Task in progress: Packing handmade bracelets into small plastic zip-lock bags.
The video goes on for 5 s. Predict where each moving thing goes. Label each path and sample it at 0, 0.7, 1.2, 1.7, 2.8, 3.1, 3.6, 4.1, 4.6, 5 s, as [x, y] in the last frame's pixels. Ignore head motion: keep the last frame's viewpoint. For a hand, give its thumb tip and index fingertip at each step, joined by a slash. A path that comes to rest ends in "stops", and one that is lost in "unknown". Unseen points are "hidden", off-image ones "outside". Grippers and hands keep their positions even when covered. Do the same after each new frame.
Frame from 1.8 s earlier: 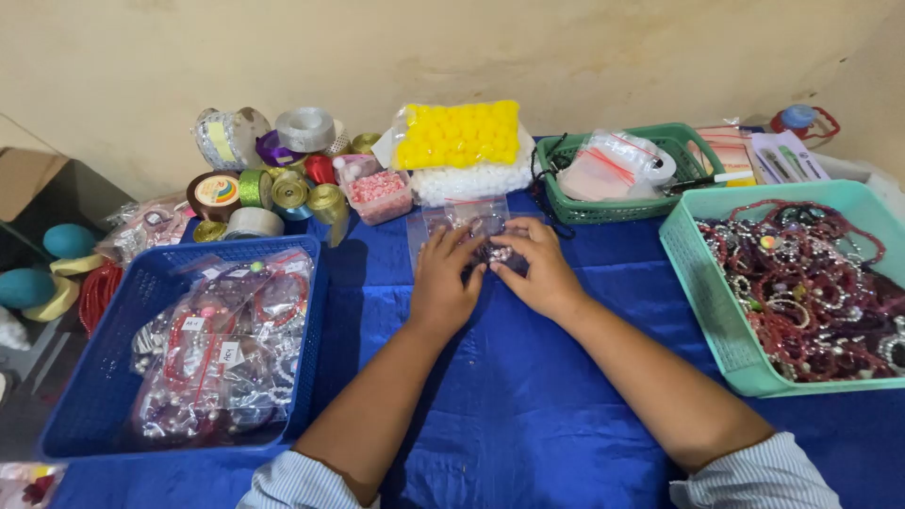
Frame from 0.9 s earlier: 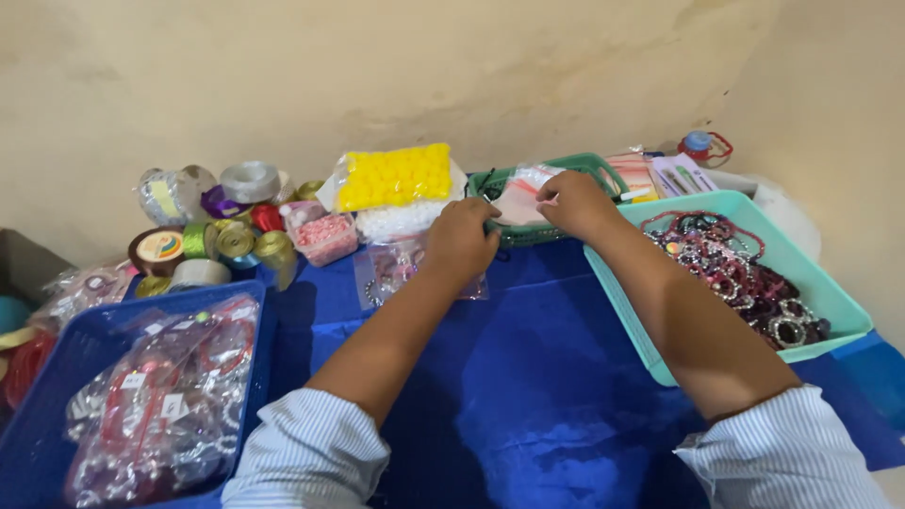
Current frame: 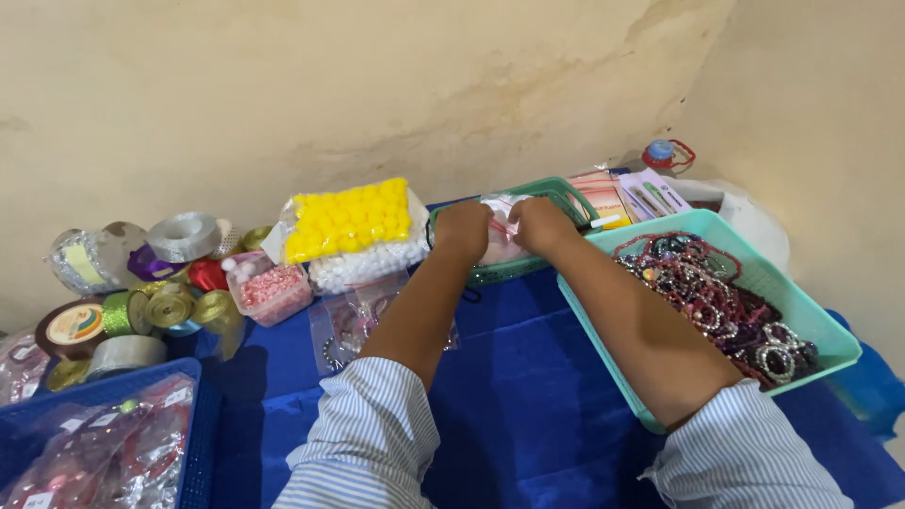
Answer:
small clear zip-lock bag: [501, 230] [502, 233] [482, 235] [426, 292] [377, 386] [381, 386] [384, 389] [387, 385] [394, 385] [386, 390]
left hand: [483, 222]/[488, 220] [479, 222]/[487, 221] [467, 229]/[468, 226] [408, 303]/[406, 300] [378, 441]/[370, 434] [374, 436]/[350, 427] [377, 430]/[369, 429] [376, 432]/[373, 427] [380, 435]/[376, 428] [381, 447]/[374, 436]
right hand: [517, 236]/[512, 222] [519, 229]/[515, 228] [503, 230]/[502, 226] [452, 303]/[452, 295] [399, 436]/[396, 427] [399, 426]/[396, 419] [389, 429]/[384, 421] stops

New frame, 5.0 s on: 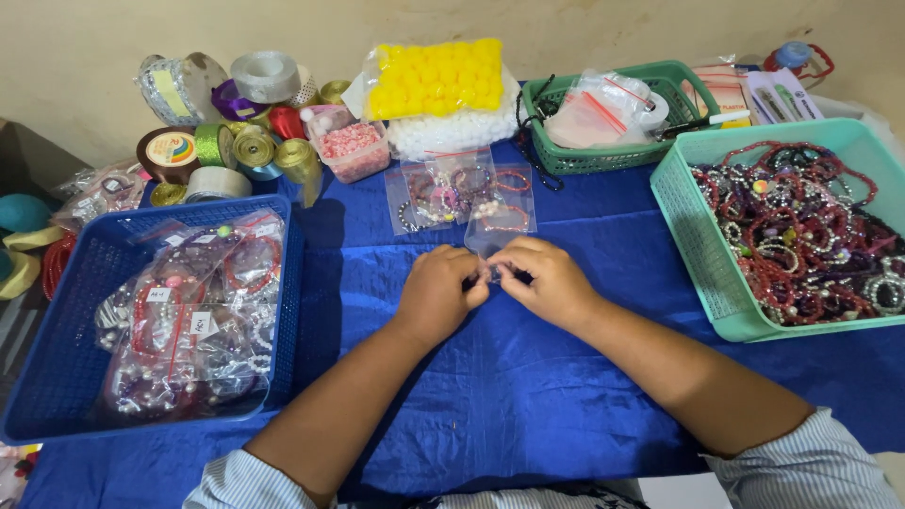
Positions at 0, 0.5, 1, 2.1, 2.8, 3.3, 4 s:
small clear zip-lock bag: [496, 236] [500, 245] [501, 242] [483, 251] stops
left hand: [487, 286]/[481, 277] [479, 281]/[467, 280] [484, 280]/[473, 260] [473, 261]/[456, 230] [468, 261]/[452, 235] [475, 275]/[463, 235] [478, 269]/[471, 260]
right hand: [498, 273]/[494, 262] [513, 265]/[506, 263] [526, 255]/[504, 257] [518, 251]/[504, 237] [517, 266]/[501, 240] stops

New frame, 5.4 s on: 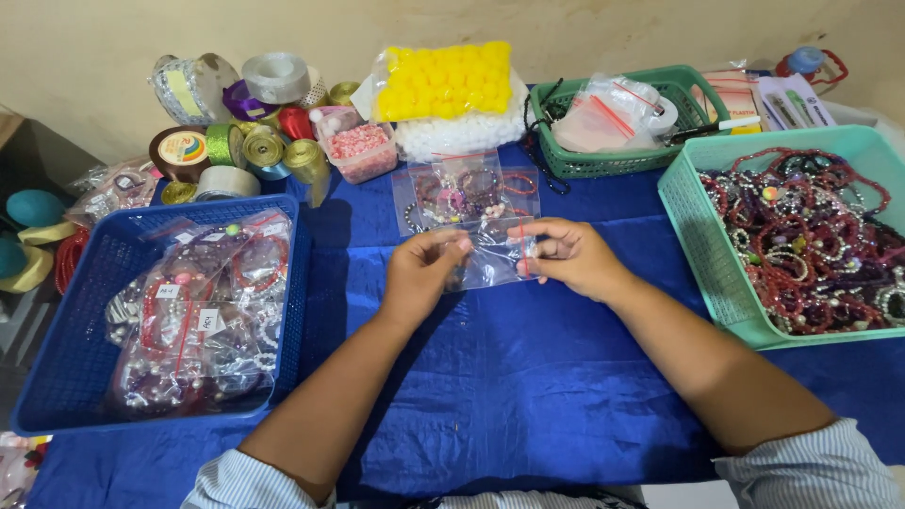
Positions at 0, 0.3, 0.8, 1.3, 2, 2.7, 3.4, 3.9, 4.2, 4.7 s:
small clear zip-lock bag: [492, 254] [490, 252] [494, 245] [497, 240] [496, 240] [492, 241] [499, 246] [497, 246] [510, 247] [502, 242]
left hand: [464, 244]/[466, 239] [461, 239]/[463, 252] [457, 240]/[457, 248] [465, 253]/[461, 240] [456, 239]/[456, 232] [448, 234]/[450, 237] [464, 245]/[451, 238] [466, 243]/[438, 204] [508, 256]/[504, 247] [670, 235]/[667, 221]
right hand: [528, 263]/[514, 232] [524, 266]/[510, 235] [530, 257]/[517, 226] [534, 253]/[522, 219] [536, 254]/[523, 222] [530, 258]/[518, 218] [538, 246]/[536, 221] [554, 237]/[544, 227] [562, 243]/[551, 229] [690, 220]/[691, 197]

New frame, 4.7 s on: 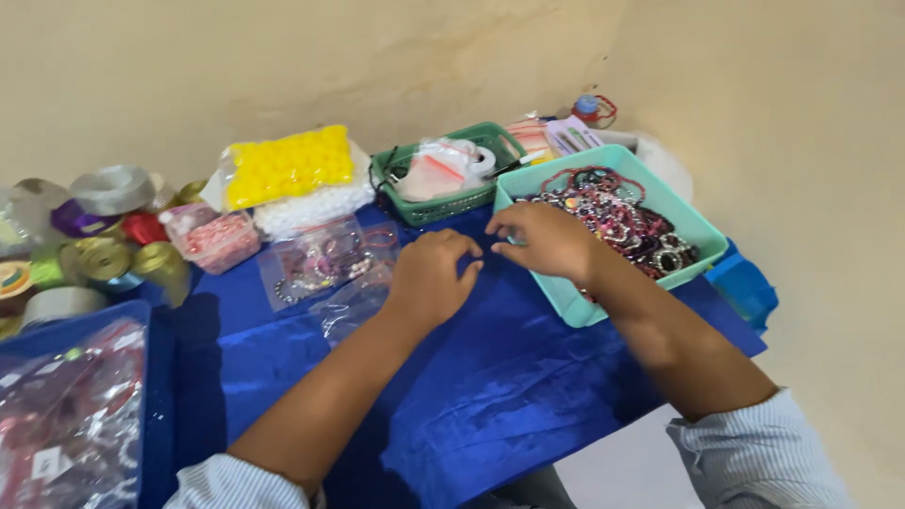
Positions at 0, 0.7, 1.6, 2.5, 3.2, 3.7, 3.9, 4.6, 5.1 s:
red beaded bracelet: hidden hidden hidden [512, 223] [380, 330] [367, 342] stops
left hand: [479, 269]/[474, 257] [577, 219]/[580, 216] [574, 208]/[577, 208] [493, 212]/[488, 205] [351, 315]/[341, 306] [337, 330]/[325, 323] [321, 326]/[311, 304] [299, 313]/[297, 293] [348, 342]/[314, 279]
right hand: [496, 252]/[493, 233] [601, 223]/[603, 211] [598, 222]/[601, 211] [511, 210]/[514, 203] [375, 310]/[375, 303] [363, 329]/[362, 321] [364, 303]/[369, 291] [369, 296]/[366, 288] [355, 323]/[331, 291]

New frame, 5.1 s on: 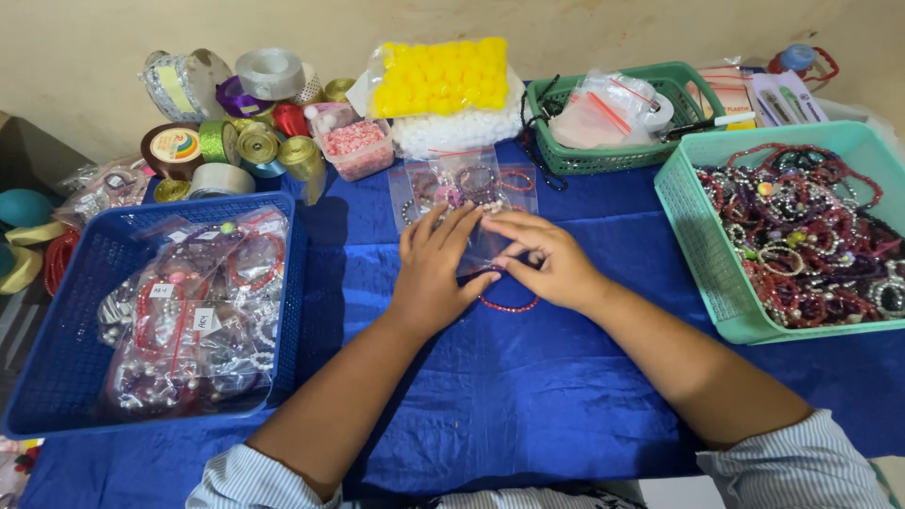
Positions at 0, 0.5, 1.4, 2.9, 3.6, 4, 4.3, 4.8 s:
small clear zip-lock bag: [481, 243] [470, 238] [469, 237] [492, 264] [495, 287] stops
red beaded bracelet: [508, 290] [508, 290] [519, 242] [503, 244] [503, 247] [501, 256] [503, 260] [502, 267]
left hand: [494, 281]/[478, 210] [474, 259]/[456, 205] [473, 260]/[453, 205] [508, 293]/[487, 224] [500, 267]/[489, 251] [496, 268]/[488, 241] stops
right hand: [503, 264]/[487, 225] [508, 271]/[510, 250] [537, 266]/[533, 254] [529, 243]/[526, 225] [526, 243]/[524, 230] [524, 239]/[512, 228] [522, 241]/[508, 216] [519, 235]/[509, 216]

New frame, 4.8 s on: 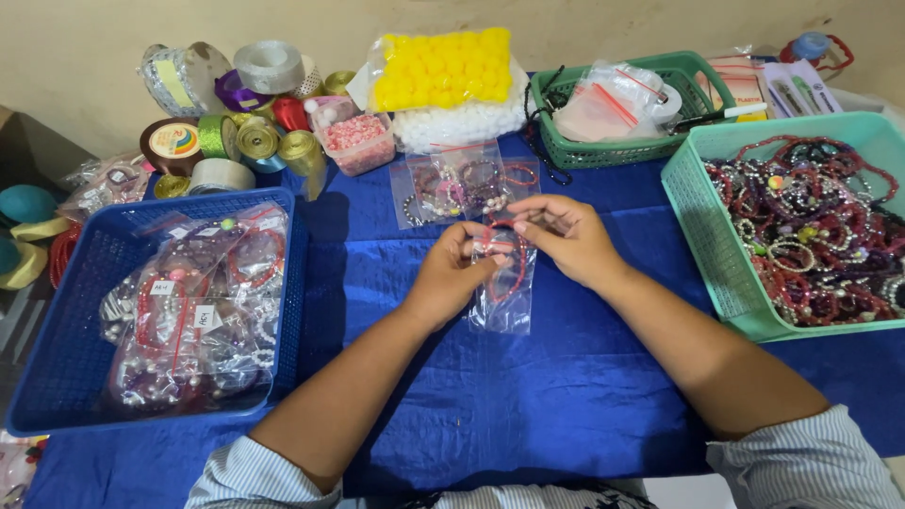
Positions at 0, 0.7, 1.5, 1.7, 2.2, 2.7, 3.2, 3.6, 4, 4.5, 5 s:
small clear zip-lock bag: [502, 287] [502, 287] [530, 244] [531, 244] [527, 246] [504, 286] [493, 289] [489, 294] [486, 295] [502, 280] [511, 290]
red beaded bracelet: [505, 262] [498, 283] [530, 247] [532, 248] [530, 251] [504, 292] [493, 295] [489, 298] [487, 300] [502, 285] [513, 294]
left hand: [500, 259]/[494, 237] [493, 246]/[493, 238] [503, 284]/[502, 258] [503, 284]/[503, 260] [499, 290]/[506, 256] [486, 251]/[490, 250] [487, 250]/[490, 246] [488, 252]/[493, 248] [488, 253]/[492, 250] [476, 243]/[479, 241] [484, 250]/[487, 250]
right hand: [522, 229]/[512, 209] [510, 252]/[513, 243] [544, 204]/[544, 202] [543, 205]/[543, 202] [539, 207]/[536, 204] [509, 245]/[504, 227] [512, 240]/[511, 216] [509, 247]/[510, 218] [509, 251]/[518, 223] [523, 235]/[536, 206] [507, 252]/[519, 202]

